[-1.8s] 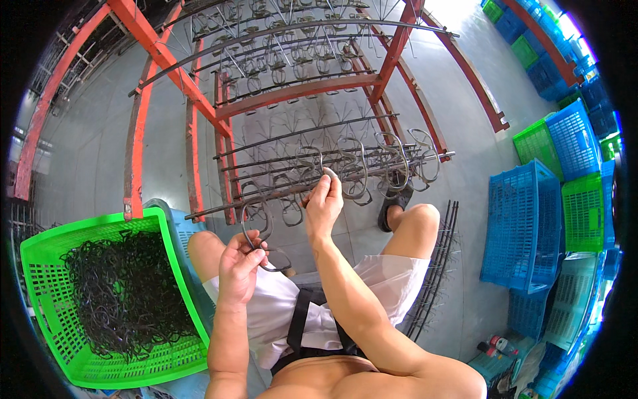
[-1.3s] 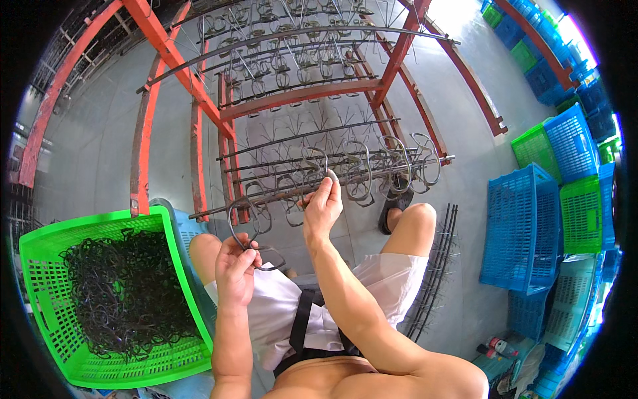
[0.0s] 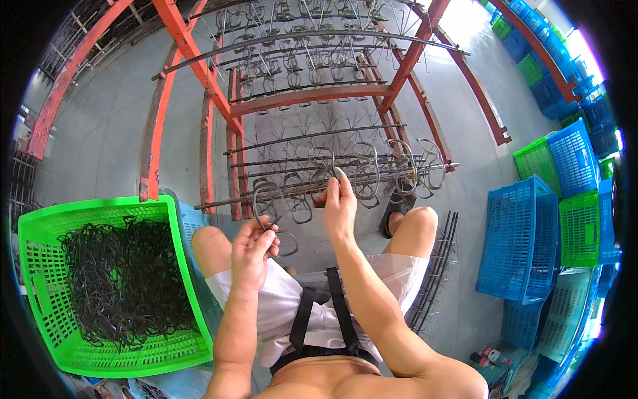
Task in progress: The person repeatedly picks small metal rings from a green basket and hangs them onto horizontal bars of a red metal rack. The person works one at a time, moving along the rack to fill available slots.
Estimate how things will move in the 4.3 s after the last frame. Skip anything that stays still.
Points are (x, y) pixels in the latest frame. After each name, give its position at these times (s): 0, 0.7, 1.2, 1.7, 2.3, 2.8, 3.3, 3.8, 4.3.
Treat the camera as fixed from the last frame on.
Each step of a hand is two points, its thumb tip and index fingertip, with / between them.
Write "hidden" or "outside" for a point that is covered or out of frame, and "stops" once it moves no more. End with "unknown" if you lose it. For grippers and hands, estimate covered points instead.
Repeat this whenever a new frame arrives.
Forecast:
dark eyeglass frame: (272, 219) (288, 183) (278, 182) (275, 182) (288, 186) (277, 185) stops
dark eyeglass frame: hidden hidden hidden hidden hidden (158, 252) (242, 200) (250, 188) (248, 189)
left hand: (272, 235)/(269, 220) (220, 205)/(217, 204) (221, 202)/(228, 202) (225, 201)/(230, 200) (168, 246)/(160, 244) (156, 252)/(163, 256) (198, 214)/(203, 209) (227, 199)/(234, 196) (230, 202)/(235, 196)
right hand: (329, 180)/(329, 175) (299, 184)/(294, 185) (284, 184)/(282, 180) (280, 182)/(286, 172) (298, 187)/(295, 186) (262, 230)/(261, 207) (252, 206)/(249, 200) (259, 191)/(262, 186) (251, 194)/(256, 180)

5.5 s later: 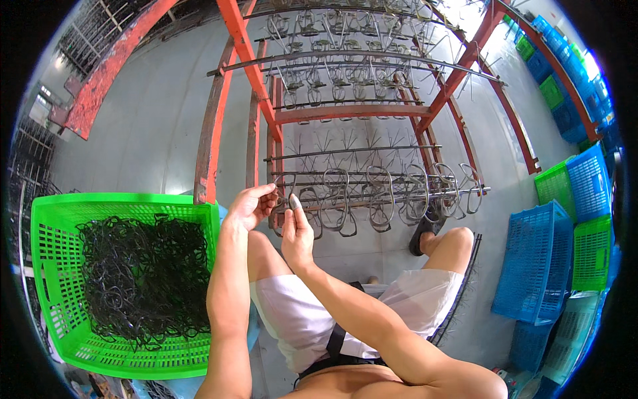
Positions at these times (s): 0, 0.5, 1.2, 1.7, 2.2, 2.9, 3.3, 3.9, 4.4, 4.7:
dark eyeglass frame: (380, 198) (380, 198) (408, 193) (367, 148) (374, 122) hidden hidden hidden hidden hidden
dark eyeglass frame: (336, 199) (336, 199) (366, 196) (322, 151) (333, 120) hidden hidden hidden hidden hidden
dark eyeglass frame: (304, 211) (292, 201) (280, 197) (264, 165) (270, 120) hidden hidden hidden hidden hidden
metal rod with wire prongs: (369, 201) (365, 203) (373, 202) (355, 164) (363, 128) (362, 118) stops
metal rod with wire prongs: (361, 53) (361, 53) (361, 53) (361, 53) (361, 53) (361, 53) (403, 199) (362, 194) (373, 199) (373, 199)
left hand: (271, 184)/(274, 189) (275, 206)/(278, 212) (250, 210)/(246, 207) (245, 169)/(243, 160) (247, 141)/(246, 131) (231, 61)/(241, 64) (251, 206)/(269, 197) (287, 199)/(291, 199) (186, 260)/(182, 263) (168, 315)/(156, 318)
right hand: (287, 213)/(292, 197) (291, 216)/(293, 198) (468, 199)/(469, 188) (469, 160)/(469, 149) (449, 127)/(448, 124) (500, 81)/(494, 81) (503, 186)/(498, 187) (483, 203)/(483, 202) (363, 251)/(362, 249) (353, 264)/(353, 261)

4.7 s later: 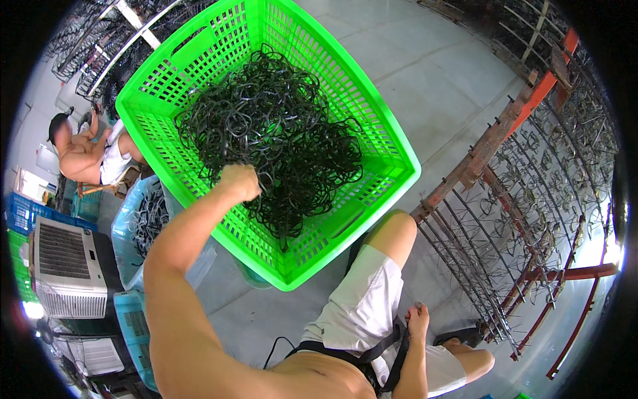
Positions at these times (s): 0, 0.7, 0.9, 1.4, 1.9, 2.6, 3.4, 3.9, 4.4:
bunch of dark eyeglass frames: hidden (240, 174) (247, 174) (309, 183) (349, 210) (324, 192) (459, 331) (463, 326) (454, 322)
dark eyeglass frame: hidden hidden hidden hidden hidden (360, 176) (526, 352) stops
left hand: (263, 187)/(248, 176) (260, 163)/(231, 169) (260, 171)/(238, 172) (315, 207)/(303, 189) (333, 221)/(349, 197) (314, 201)/(322, 178) (443, 341)/(468, 320) (449, 337)/(467, 323) (441, 332)/(457, 318)
right hand: (412, 307)/(413, 305) (412, 307)/(410, 310) (413, 310)/(411, 312) (412, 300)/(410, 303) (372, 209)/(368, 183) (384, 177)/(378, 162) (518, 357)/(518, 352) (520, 351)/(520, 348) (520, 350)/(521, 345)

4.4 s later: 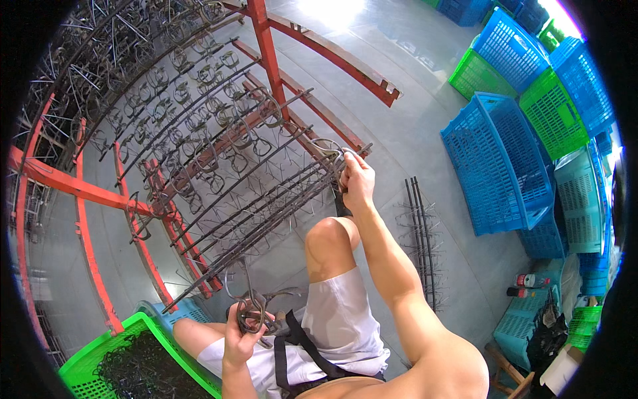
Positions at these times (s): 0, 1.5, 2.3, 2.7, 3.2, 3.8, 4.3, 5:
bunch of dark eyeglass frames: (255, 307) (262, 297) (260, 300) (262, 299) (266, 297) (274, 294) (274, 288) (266, 299)
left hand: (262, 326)/(251, 304) (270, 315)/(257, 292) (269, 319)/(255, 295) (270, 317)/(257, 294) (274, 318)/(261, 294) (283, 315)/(272, 288) (294, 305)/(269, 281) (270, 314)/(264, 295)
right hand: (347, 154)/(341, 152) (347, 152)/(342, 151) (337, 153)/(336, 153) (337, 152)/(336, 152) (342, 148)/(339, 149) (278, 289)/(265, 252) (280, 283)/(280, 265) (330, 179)/(325, 175)

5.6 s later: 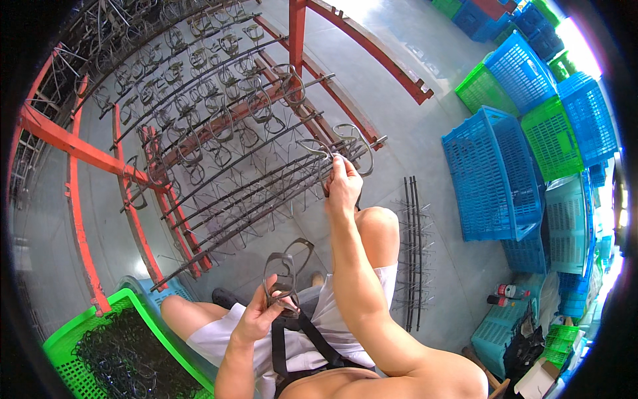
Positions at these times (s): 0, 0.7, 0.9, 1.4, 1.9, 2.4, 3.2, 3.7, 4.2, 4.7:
bunch of dark eyeglass frames: (285, 277) (281, 283) (282, 286) (268, 284) (257, 268) (258, 274) (239, 272) (241, 273) (237, 276) hidden
dark eyeglass frame: (321, 162) (309, 169) (310, 170) (321, 167) stops
dark eyeglass frame: hidden hidden hidden hidden (293, 185) (288, 185) (276, 190) (276, 189) (282, 193) (282, 193)
dark eyeglass frame: hidden hidden hidden hidden hidden hidden hidden hidden (264, 270) (262, 205)
left hand: (281, 305)/(275, 274) (268, 298)/(276, 282) (271, 295)/(279, 293) (273, 298)/(273, 288) (258, 298)/(253, 281) (242, 288)/(247, 280) (249, 299)/(249, 290) (245, 294)/(243, 289) (269, 294)/(267, 290) (242, 309)/(215, 291)
right hand: (338, 158)/(332, 157) (322, 164)/(315, 158) (320, 165)/(316, 159) (285, 275)/(272, 250) (304, 183)/(301, 175) (302, 184)/(298, 177) (284, 188)/(284, 177) (285, 186)/(285, 176) (264, 286)/(256, 251) (274, 201)/(271, 196)

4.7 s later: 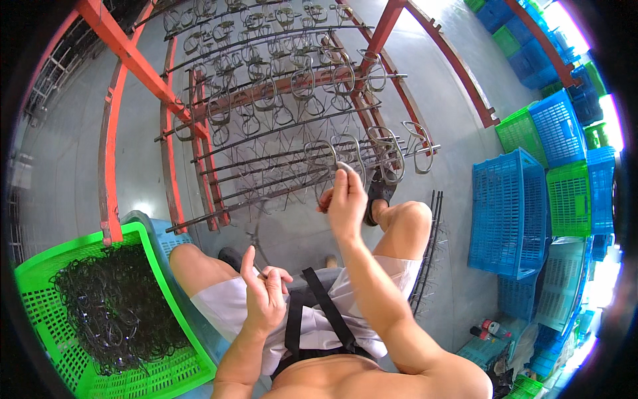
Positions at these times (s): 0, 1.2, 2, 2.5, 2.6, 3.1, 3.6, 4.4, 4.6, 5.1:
dark eyeglass frame: (323, 172) (299, 174) (303, 178) stops
dark eyeglass frame: (259, 239) (255, 249) (264, 185) (256, 186) (249, 189) (264, 188) (256, 192) stops
left hand: (275, 272)/(250, 246) (227, 271)/(215, 248) (193, 226)/(187, 217) (203, 218)/(207, 216) (203, 219)/(208, 217) (141, 266)/(141, 260) (158, 253)/(159, 257) (192, 251)/(189, 242) (209, 217)/(210, 209) (209, 215)/(213, 211)
right hand: (339, 171)/(334, 166) (307, 169)/(308, 163) (280, 186)/(274, 183) (271, 185)/(264, 191) (260, 188)/(259, 185) (281, 188)/(278, 179) (277, 215)/(289, 189) (235, 221)/(238, 203) (237, 208)/(244, 192) (239, 202)/(238, 191)

